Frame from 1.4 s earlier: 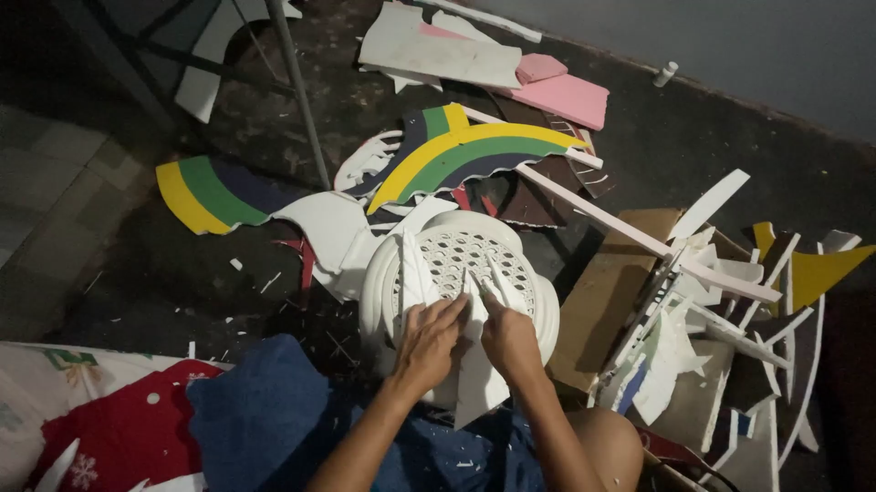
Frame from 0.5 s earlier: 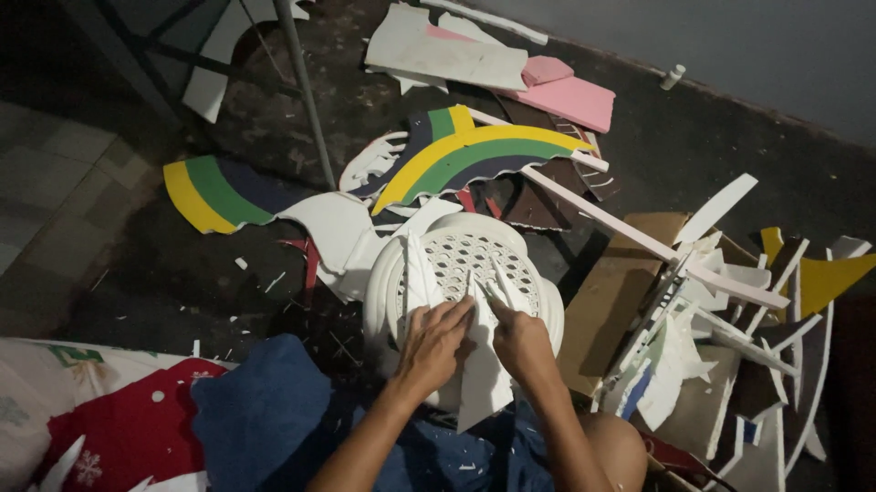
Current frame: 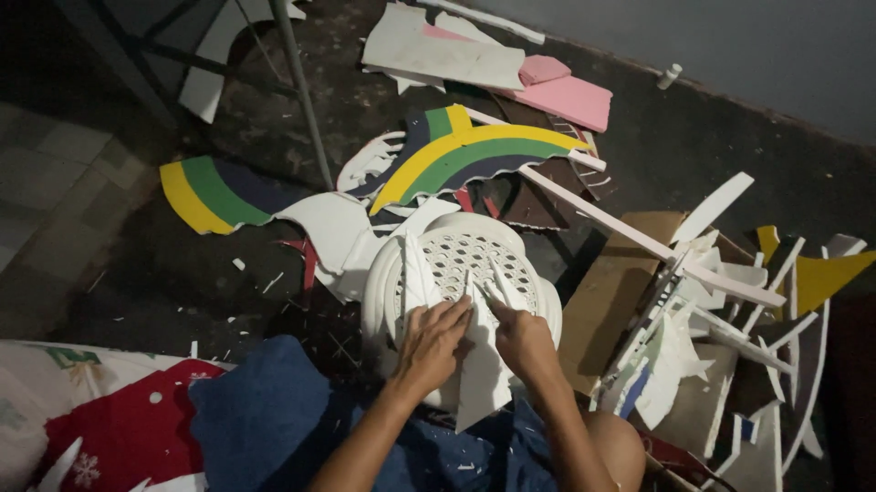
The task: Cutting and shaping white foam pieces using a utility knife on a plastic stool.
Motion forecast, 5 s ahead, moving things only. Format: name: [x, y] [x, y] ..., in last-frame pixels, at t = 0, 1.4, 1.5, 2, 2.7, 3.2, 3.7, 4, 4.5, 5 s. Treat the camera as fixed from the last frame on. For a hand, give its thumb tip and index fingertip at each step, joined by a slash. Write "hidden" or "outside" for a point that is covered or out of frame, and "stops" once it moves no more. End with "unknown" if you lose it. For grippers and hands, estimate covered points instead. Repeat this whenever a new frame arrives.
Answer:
green-handled knife: [490, 301] [491, 319] [491, 318] [491, 321] [497, 329] [496, 330] [496, 337] [494, 340] [490, 345] [491, 353]
left hand: [450, 342]/[469, 314] [448, 336]/[471, 314] [449, 340]/[472, 315] [463, 345]/[470, 312] [468, 344]/[471, 312] stops
right hand: [505, 330]/[491, 306] [509, 349]/[493, 323] [506, 353]/[493, 323] [514, 353]/[499, 330] [517, 360]/[504, 337] [516, 366]/[502, 339] [511, 378]/[502, 345] [508, 382]/[499, 347] [505, 395]/[498, 354] [503, 402]/[497, 361]

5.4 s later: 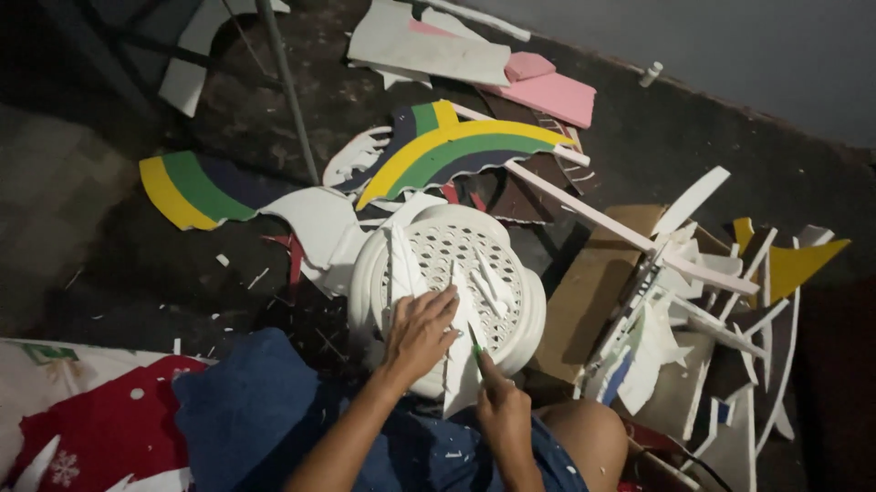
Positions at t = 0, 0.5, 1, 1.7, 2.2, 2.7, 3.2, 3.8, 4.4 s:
green-handled knife: [478, 350] [478, 340] [480, 348] [483, 357] [485, 368] [487, 376] [485, 385] [484, 395] [485, 402]
notched triangular white foam piece: [463, 351] [465, 348] [464, 343] [465, 343] [466, 341] [468, 338] stops
right hand: [486, 398]/[482, 354] [490, 381]/[480, 339] [491, 380]/[481, 349] [497, 400]/[486, 358] [496, 402]/[488, 368] [496, 414]/[487, 378] [492, 418]/[488, 387] [495, 453]/[488, 396] [484, 453]/[486, 412]

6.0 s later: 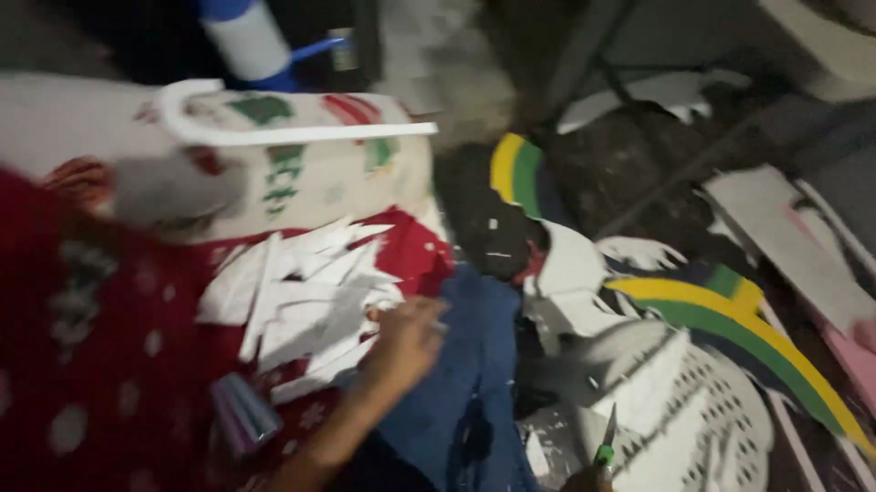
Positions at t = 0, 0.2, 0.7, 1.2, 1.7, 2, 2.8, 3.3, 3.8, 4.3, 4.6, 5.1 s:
green-handled knife: hidden hidden hidden [554, 455] outside outside outside outside outside outside outside outside
striped cup with white base: [244, 413] [244, 413] [209, 419] [380, 388] outside outside outside outside outside outside outside outside
left hand: [434, 334]/[445, 315] [300, 341]/[283, 329] [235, 405]/[172, 411] [353, 408]/[364, 376] outside outside/[552, 491] outside outside outside outside outside outside

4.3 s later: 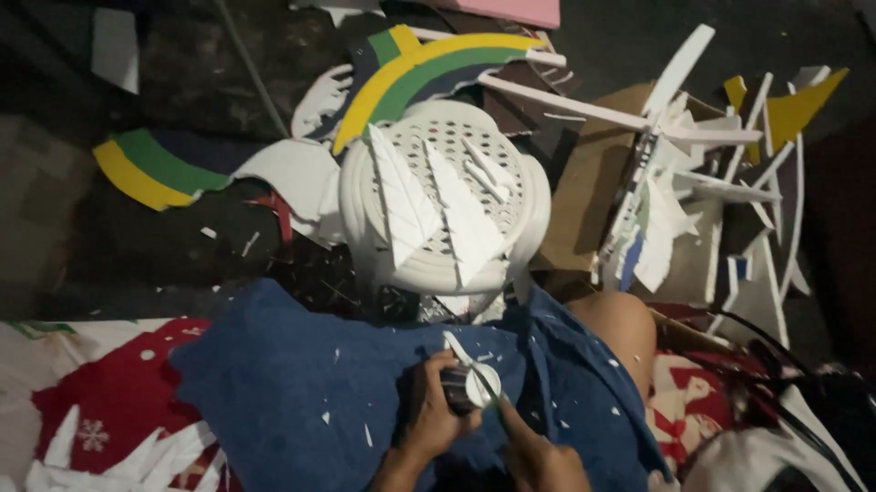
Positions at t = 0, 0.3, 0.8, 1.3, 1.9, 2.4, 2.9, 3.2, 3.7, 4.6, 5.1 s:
green-handled knife: [495, 400] [504, 397] [497, 397] [514, 392] [496, 390] [504, 384] [508, 384] [503, 394] [490, 392] [486, 377] [492, 376]
right hand: [523, 460]/[503, 408] [544, 468]/[518, 408] [539, 465]/[513, 402] [543, 450]/[518, 398] [524, 445]/[507, 388] [520, 444]/[513, 392] [517, 451]/[517, 394] [523, 450]/[509, 395] [515, 452]/[503, 389] [513, 448]/[499, 397] [515, 447]/[503, 396]

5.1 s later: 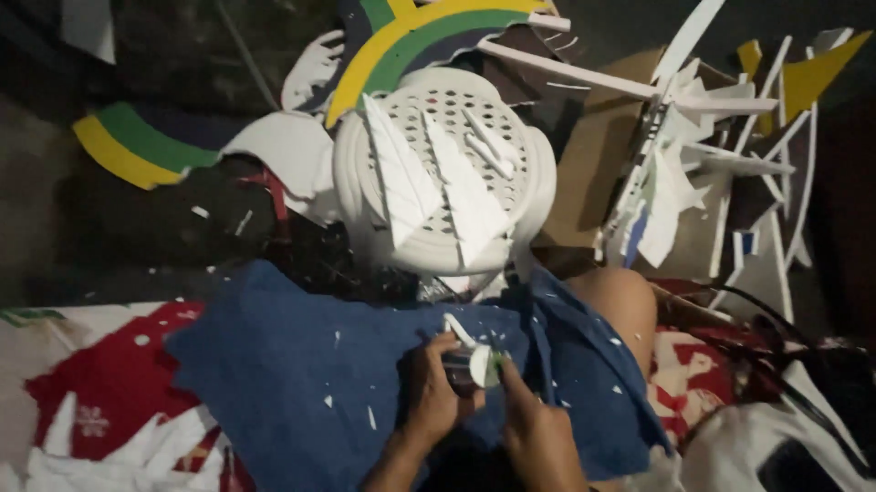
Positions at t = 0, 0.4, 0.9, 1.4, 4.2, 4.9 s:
green-handled knife: [495, 361] [491, 384] [529, 376] [510, 376] [569, 310] [636, 315]
notched triangular white foam piece: [467, 198] [467, 198] [467, 198] [467, 198] [497, 205] [565, 194]
left hand: [482, 395]/[453, 345] [483, 396]/[449, 346] [482, 398]/[464, 337] [465, 413]/[450, 348] [470, 229]/[514, 200] [555, 189]/[546, 153]
right hand: [519, 431]/[507, 381] [517, 434]/[503, 386] [544, 421]/[541, 389] [527, 425]/[518, 376] [574, 345]/[565, 319] [584, 334]/[595, 319]

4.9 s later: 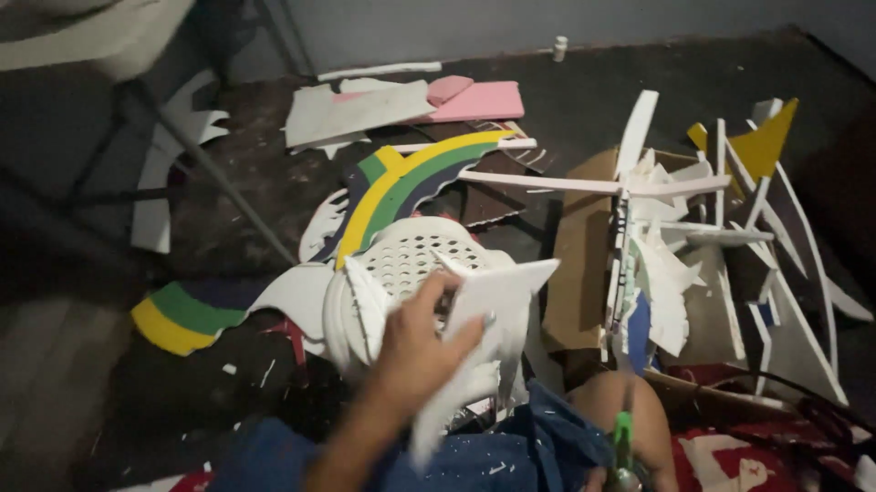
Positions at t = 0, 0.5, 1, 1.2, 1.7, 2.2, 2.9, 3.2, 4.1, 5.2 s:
green-handled knife: [624, 426] [460, 371] [455, 372] [445, 366] [435, 360] [432, 359] [436, 374] [441, 385] [454, 402] [451, 388]
notched triangular white foam piece: [482, 335] [453, 388] [445, 399] [442, 396] [439, 392] [438, 393] [440, 398] [443, 394] [447, 388] [443, 370]
left hand: [478, 327]/[465, 293] [436, 369]/[412, 332] [412, 393]/[415, 368] [412, 395]/[412, 364] [410, 391]/[410, 366] [413, 387]/[411, 367] [409, 386]/[410, 369] [410, 386]/[410, 368] [415, 384]/[414, 368] [416, 375]/[416, 353]
right hand: [575, 455]/[581, 436] [479, 423]/[467, 372] [473, 420]/[462, 375] [468, 414]/[454, 365] [458, 403]/[443, 359] [453, 400]/[440, 361] [460, 416]/[448, 379] [467, 427]/[451, 391] [485, 455]/[461, 408] [477, 433]/[461, 393]

